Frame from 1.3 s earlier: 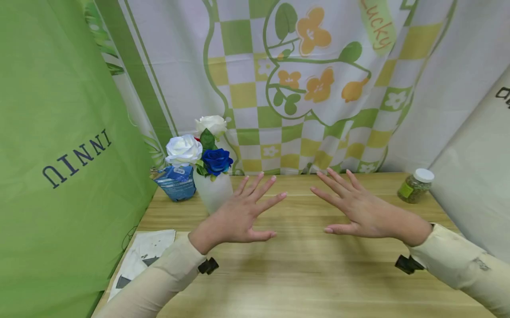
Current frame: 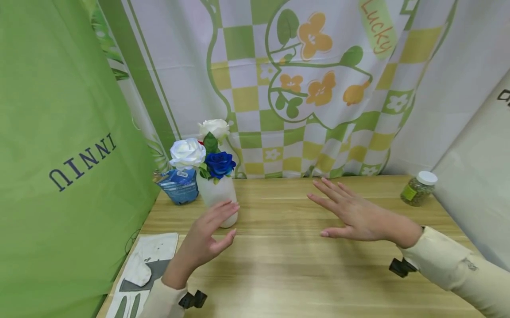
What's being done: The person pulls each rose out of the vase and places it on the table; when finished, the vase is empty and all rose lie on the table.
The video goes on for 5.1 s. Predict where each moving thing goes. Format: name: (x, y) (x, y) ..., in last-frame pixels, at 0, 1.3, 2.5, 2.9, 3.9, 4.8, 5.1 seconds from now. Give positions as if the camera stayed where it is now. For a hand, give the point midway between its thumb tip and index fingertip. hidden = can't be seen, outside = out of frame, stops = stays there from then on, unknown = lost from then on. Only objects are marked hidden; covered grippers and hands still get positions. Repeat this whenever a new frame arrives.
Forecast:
dark blue rose: (220, 164) (220, 164) (219, 157) (223, 144) (226, 105) (273, 81) (283, 91)
left hand: (242, 218) (198, 179) (204, 173) (206, 174) (206, 174) (205, 178) (204, 177)
right hand: (317, 213) (259, 188) (221, 163) (224, 151) (225, 113) (267, 91) (278, 99)

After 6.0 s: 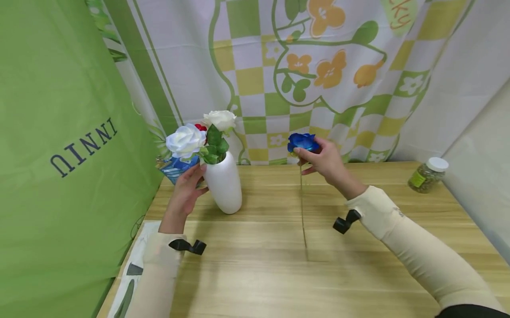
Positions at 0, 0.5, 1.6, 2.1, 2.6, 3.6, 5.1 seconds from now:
dark blue rose: (303, 143) (299, 156) (290, 182) stops
right hand: (300, 146) (298, 161) (294, 183) (294, 188) (292, 190) (300, 158) (207, 152)

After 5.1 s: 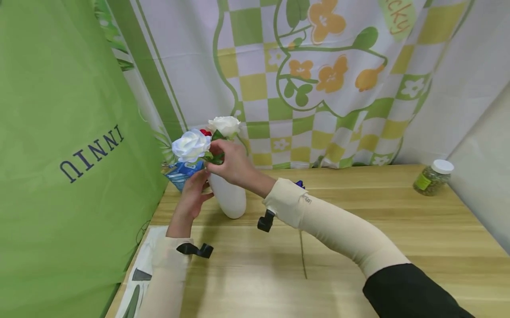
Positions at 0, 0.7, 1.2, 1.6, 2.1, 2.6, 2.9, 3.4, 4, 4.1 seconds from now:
pale blue-white rose: (191, 147) (191, 149) (192, 146) (191, 138) (189, 129) (195, 113) (193, 105) (193, 88) (173, 48) (172, 46)
right hand: (211, 156) (209, 160) (208, 156) (206, 150) (203, 142) (207, 131) (206, 125) (204, 109) (187, 78) (186, 76)

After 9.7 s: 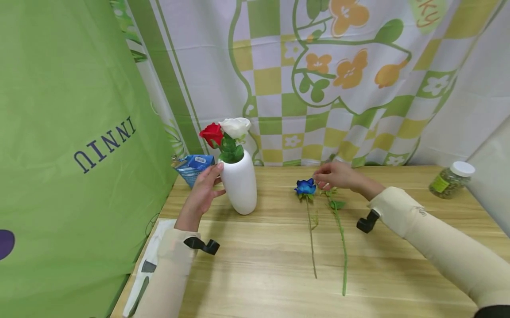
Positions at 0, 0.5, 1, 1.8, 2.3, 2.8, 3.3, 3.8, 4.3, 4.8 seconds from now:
cream white rose with leaves: (235, 127) (235, 127) (235, 127) (232, 128) (230, 124) (233, 116) (236, 104) (233, 86) (232, 68) (254, 36)
right hand: (316, 177) (281, 158) (246, 136) (235, 136) (236, 132) (238, 126) (239, 116) (237, 100) (236, 82) (250, 58)

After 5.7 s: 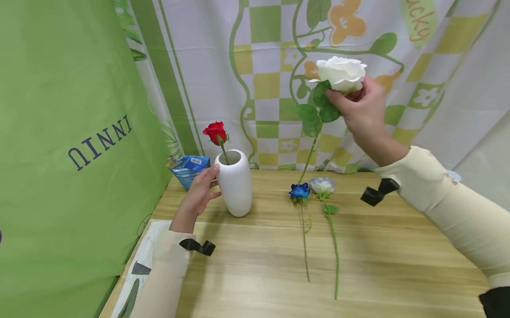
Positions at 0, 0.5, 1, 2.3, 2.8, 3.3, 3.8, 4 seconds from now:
cream white rose with leaves: hidden (360, 129) (354, 166) (345, 180) stops

